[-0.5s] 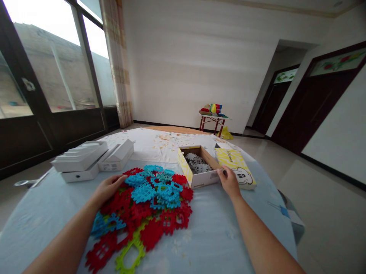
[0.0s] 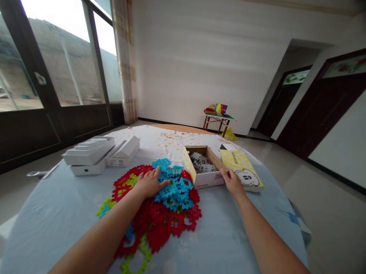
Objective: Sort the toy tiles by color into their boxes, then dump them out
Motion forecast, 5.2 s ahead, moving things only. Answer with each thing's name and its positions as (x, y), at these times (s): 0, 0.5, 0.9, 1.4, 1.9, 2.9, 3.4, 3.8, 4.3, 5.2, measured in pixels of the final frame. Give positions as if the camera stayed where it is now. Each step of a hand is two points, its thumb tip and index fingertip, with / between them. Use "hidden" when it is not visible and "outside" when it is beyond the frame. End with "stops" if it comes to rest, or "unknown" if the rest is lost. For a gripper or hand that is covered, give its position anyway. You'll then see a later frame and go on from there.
white and yellow cardboard box: (204, 166) (203, 166) (202, 166) (200, 152) (178, 149) (201, 134) (207, 156) (208, 151) (183, 141) (184, 144)
bunch of gray tiles: (202, 163) (200, 163) (200, 162) (201, 155) (170, 175) (163, 184) stops
left hand: (170, 182)/(160, 168) (175, 186)/(168, 171) (181, 191)/(173, 176) (154, 171)/(152, 164) (123, 168)/(126, 172) (125, 169)/(128, 173) stops
right hand: (221, 169)/(223, 175) (219, 168)/(219, 169) (218, 167)/(217, 169) (210, 168)/(221, 153) (187, 179)/(197, 153) (205, 166)/(224, 144) (220, 157)/(220, 161) (224, 152)/(220, 156) (196, 140)/(193, 144) (204, 147)/(207, 145)

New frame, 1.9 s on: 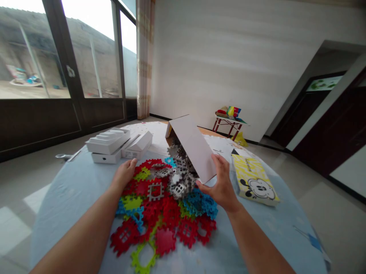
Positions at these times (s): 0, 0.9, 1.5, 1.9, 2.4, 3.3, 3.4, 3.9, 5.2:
yellow cartoon box lid: (254, 180) (254, 180) (254, 180) (254, 180) (254, 180) (254, 180) (254, 180) (254, 178) (196, 133)
white and yellow cardboard box: (192, 148) (217, 135) (219, 158) (220, 154) (196, 141) (196, 145) stops
bunch of gray tiles: (181, 174) (174, 182) stops
right hand: (200, 180)/(214, 155) (220, 169)/(244, 149) (235, 162)/(233, 165) (238, 157)/(233, 161) (209, 141)/(205, 144) (216, 149)/(219, 147) (227, 154)/(230, 150) (265, 187)/(268, 189) (220, 141)/(218, 145)

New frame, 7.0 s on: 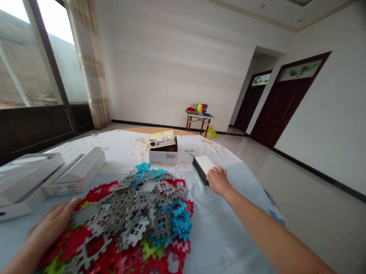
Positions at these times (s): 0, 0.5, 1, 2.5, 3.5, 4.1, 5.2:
small black box: (203, 172) (203, 188) (201, 192) (136, 232) (173, 199) (121, 232) (94, 210)
flat white box lid: (206, 164) (205, 170) (200, 165) (144, 193) (161, 190) (83, 183) (35, 197)
bunch of white tiles: hidden hidden hidden (168, 197) (193, 168) (160, 186) (113, 236)
right hand: (209, 176)/(209, 178) (202, 183)/(218, 171) (200, 184)/(214, 167) (178, 210)/(186, 166) (198, 179)/(215, 152) (172, 202)/(182, 166) (163, 196)/(141, 175)

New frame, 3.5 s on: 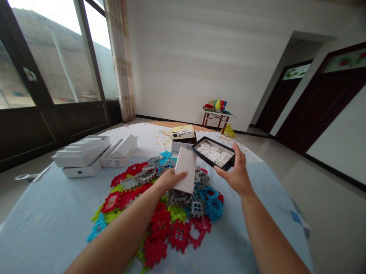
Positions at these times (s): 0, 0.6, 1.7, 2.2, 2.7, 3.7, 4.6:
small black box: (214, 154) (188, 164) (176, 155) (196, 156) (192, 162) (180, 170) (173, 163)
flat white box lid: (185, 170) (134, 154) (106, 161) (128, 150) (161, 164) (162, 173) (174, 153)
bunch of white tiles: (214, 154) (187, 164) (155, 191) stops
left hand: (188, 173)/(186, 177) (137, 160)/(139, 162) (112, 163)/(112, 163) (129, 158)/(128, 156) (157, 173)/(157, 163) (152, 155)/(149, 152) unknown
right hand: (216, 166)/(235, 143) (194, 181)/(205, 151) (187, 175)/(173, 153) (202, 172)/(217, 149) (197, 178)/(209, 151) (192, 191)/(200, 155) (186, 170)/(197, 144)

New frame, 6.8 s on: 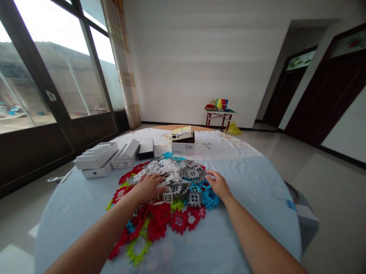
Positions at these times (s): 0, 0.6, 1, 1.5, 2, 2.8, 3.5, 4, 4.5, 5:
pile of red, blue and green tiles: (160, 205) (149, 210) (151, 211) (157, 209) (156, 208) (153, 210) (151, 208) (152, 209) (149, 209) (148, 208)
bunch of gray tiles: (187, 183) (165, 181) (162, 180) (167, 179) (169, 177) (164, 183) (168, 189) stops
bunch of white tiles: (166, 174) (149, 184) (147, 187) (157, 188) (157, 188) (149, 194) stops
left hand: (167, 187)/(168, 179) (119, 174)/(124, 174) (122, 176)/(126, 178) (154, 181)/(154, 173) (148, 180)/(150, 174) (124, 173)/(127, 175) (127, 171)/(132, 172) (128, 172)/(132, 174) stops
right hand: (207, 176)/(206, 173) (175, 166)/(179, 160) (180, 165)/(178, 160) (199, 182)/(198, 178) (200, 191)/(204, 178) (181, 181)/(178, 171) (180, 175)/(180, 170) (195, 213)/(190, 189) (182, 180)/(182, 171) (204, 225)/(199, 205)

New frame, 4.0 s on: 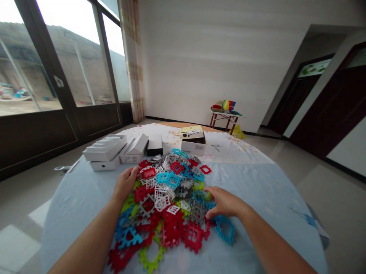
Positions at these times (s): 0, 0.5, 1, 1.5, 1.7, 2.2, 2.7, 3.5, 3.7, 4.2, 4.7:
left hand: (139, 168)/(142, 170) (136, 168)/(140, 170) (135, 168)/(139, 170) (134, 168)/(137, 170) (128, 168)/(132, 170) (123, 166)/(128, 168) (112, 184)/(120, 181) (187, 223)/(191, 217) (242, 263)/(243, 269) outside outside
right hand: (209, 219)/(202, 192) (197, 182)/(196, 173) (220, 233)/(212, 210) (208, 184)/(207, 180) (209, 184)/(209, 180) (216, 182)/(214, 180) (217, 197)/(213, 193) (222, 208)/(217, 206) (226, 207)/(220, 204) (221, 215)/(219, 214) (226, 221)/(223, 220)

